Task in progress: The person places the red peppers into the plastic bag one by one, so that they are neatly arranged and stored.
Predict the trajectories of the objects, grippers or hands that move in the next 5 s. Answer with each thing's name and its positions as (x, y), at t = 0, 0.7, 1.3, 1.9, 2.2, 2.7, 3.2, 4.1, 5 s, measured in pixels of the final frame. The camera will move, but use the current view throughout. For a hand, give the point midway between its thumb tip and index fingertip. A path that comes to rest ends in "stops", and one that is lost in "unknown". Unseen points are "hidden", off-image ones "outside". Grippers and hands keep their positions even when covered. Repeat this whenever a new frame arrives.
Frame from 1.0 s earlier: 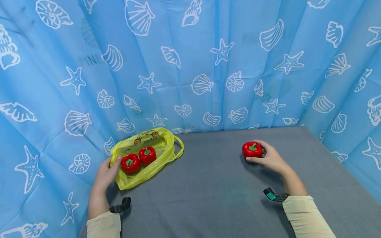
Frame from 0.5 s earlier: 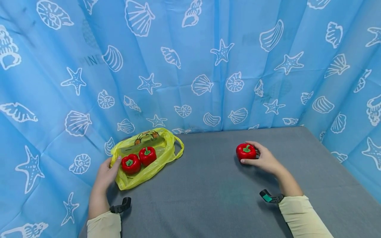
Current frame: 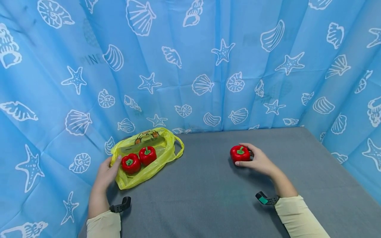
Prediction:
red bell pepper: (240, 154) (214, 155) (192, 156) (170, 149) (162, 143) (160, 142) (160, 145) stops
right hand: (242, 153) (216, 155) (193, 156) (171, 149) (162, 143) (160, 143) (161, 145) stops

